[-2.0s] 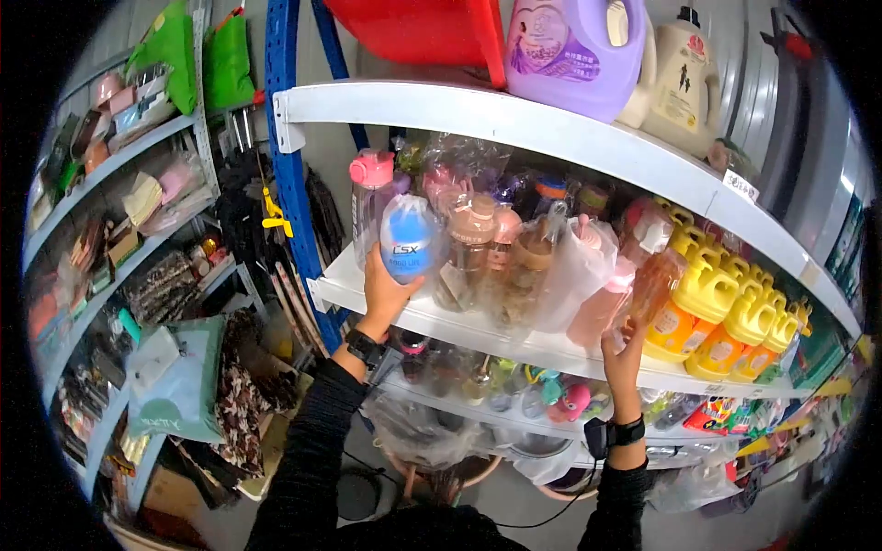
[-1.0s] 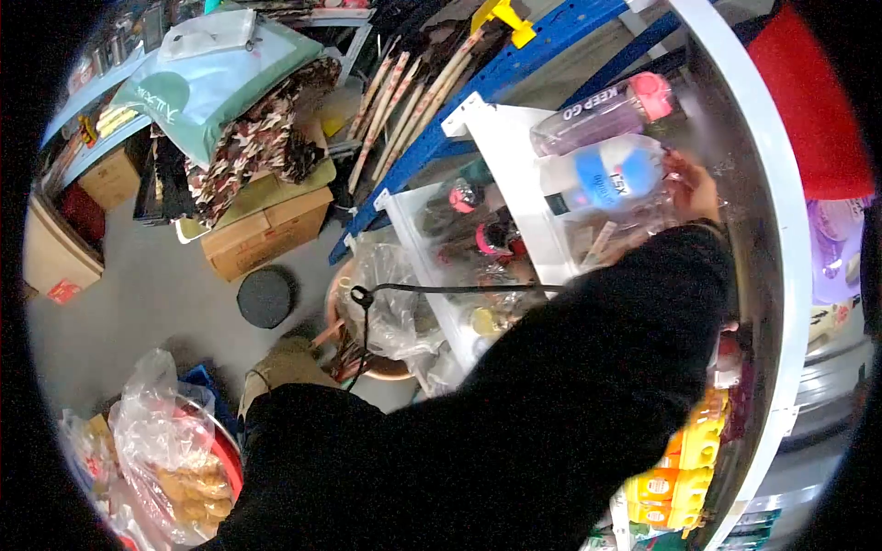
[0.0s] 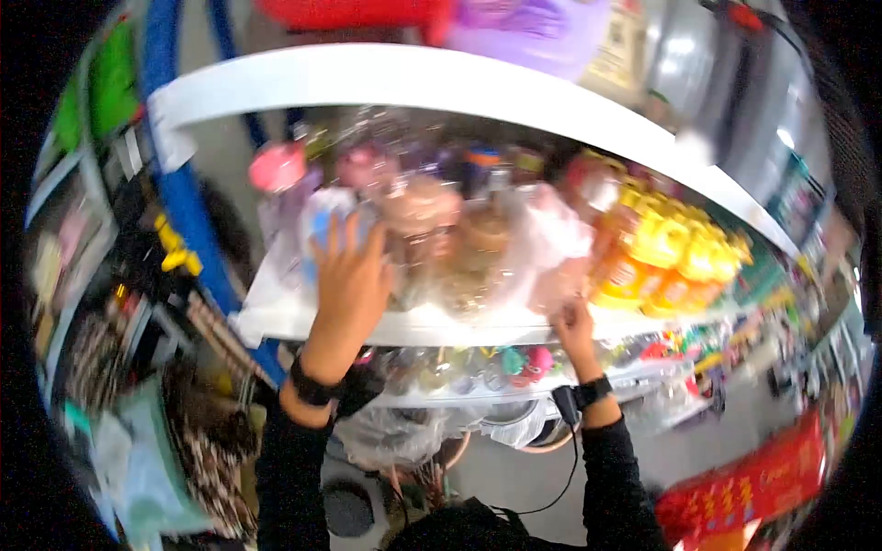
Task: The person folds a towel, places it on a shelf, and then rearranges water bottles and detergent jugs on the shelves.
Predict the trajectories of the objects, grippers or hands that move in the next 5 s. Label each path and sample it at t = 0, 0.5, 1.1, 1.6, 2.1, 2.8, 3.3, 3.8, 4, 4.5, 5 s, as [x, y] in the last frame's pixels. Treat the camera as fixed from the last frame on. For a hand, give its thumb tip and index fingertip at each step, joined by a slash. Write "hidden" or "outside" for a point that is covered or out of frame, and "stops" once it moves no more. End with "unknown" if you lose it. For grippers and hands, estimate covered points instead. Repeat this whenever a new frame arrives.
blue sports bottle in plastic wrap: [328, 231] [346, 254] stops
small bottle with hot pink domed cap: [535, 362] [535, 362] [535, 362] [535, 362] [535, 362] [535, 362] [535, 362] [535, 362] [535, 362] [536, 363] [512, 371]
left hand: [384, 267]/[380, 225] [511, 400]/[518, 379] [565, 370]/[568, 344] [547, 335]/[537, 305] [531, 329]/[524, 294] [547, 327]/[554, 291] [575, 262]/[587, 229] [573, 274]/[591, 238] [579, 273]/[595, 239] [571, 349]/[578, 334] [535, 392]/[531, 373]
right hand: [558, 316]/[563, 304] [563, 315]/[572, 303] [574, 326]/[578, 304] [570, 334]/[573, 307] [656, 230]/[668, 201] [626, 240]/[619, 210] [614, 235]/[621, 203] [619, 240]/[630, 204] [660, 270]/[678, 245] [568, 375]/[567, 359] [537, 376]/[535, 356]

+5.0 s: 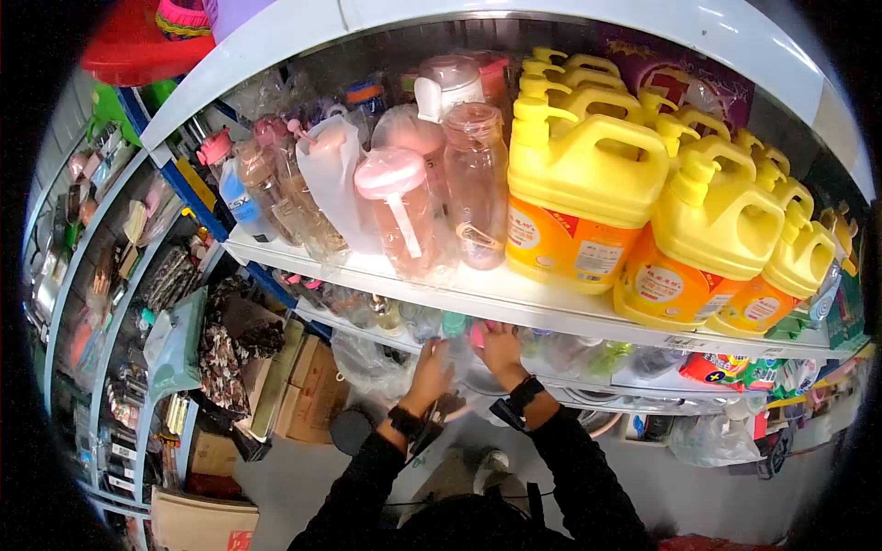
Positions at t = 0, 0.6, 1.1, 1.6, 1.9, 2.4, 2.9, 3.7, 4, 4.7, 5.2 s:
smoky gray clear bottle: [653, 362] [653, 362] [653, 362] [653, 362] [653, 362] [653, 362] [653, 362] [681, 358] [676, 358] hidden hidden
left hand: [452, 365]/[449, 341] [454, 333]/[455, 309] [456, 334]/[459, 310] [433, 322]/[429, 297] [405, 313]/[402, 292] [444, 362]/[448, 350] [609, 414]/[617, 401] [684, 367]/[699, 340] [674, 379]/[687, 356] [669, 396]/[675, 375] [665, 352]/[674, 327]
right hand: [475, 348]/[479, 323] [478, 338]/[490, 317] [471, 351]/[475, 326] [476, 381]/[488, 359] [502, 405]/[518, 390] [567, 437]/[579, 429] [655, 457]/[662, 445] [703, 347]/[709, 331] [692, 343]/[695, 331] [695, 338]/[695, 326] [714, 375]/[724, 356]

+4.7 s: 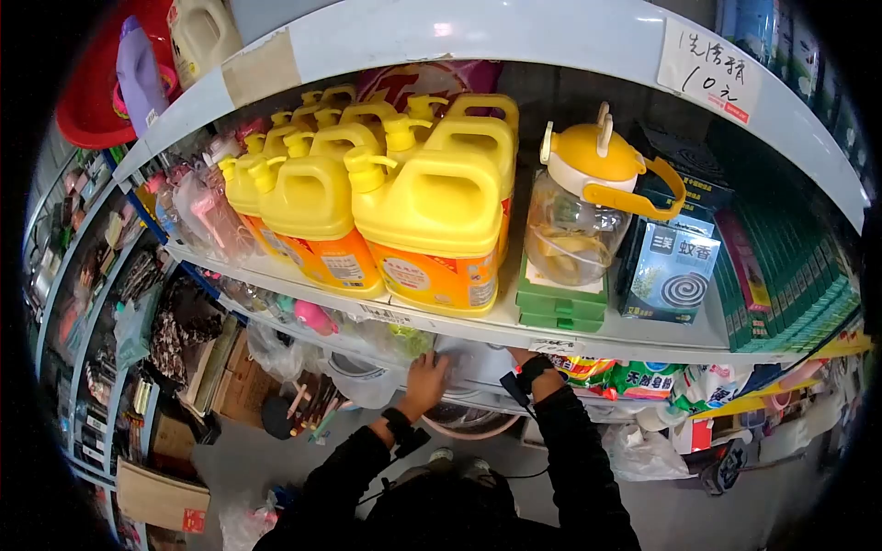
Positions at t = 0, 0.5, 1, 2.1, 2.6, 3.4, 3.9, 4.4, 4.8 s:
left hand: [445, 381]/[447, 360] [455, 339]/[460, 313] [456, 333]/[461, 313] [411, 340]/[408, 314] [409, 338]/[419, 314] [409, 339]/[414, 309] [401, 376]/[402, 353] [378, 386]/[378, 367] [387, 394]/[388, 374]
right hand: [502, 328]/[506, 316] [516, 370]/[529, 349] [517, 357]/[525, 346] [481, 334]/[482, 314] [451, 349]/[451, 316] [452, 341]/[457, 310] [483, 306]/[493, 283] unknown

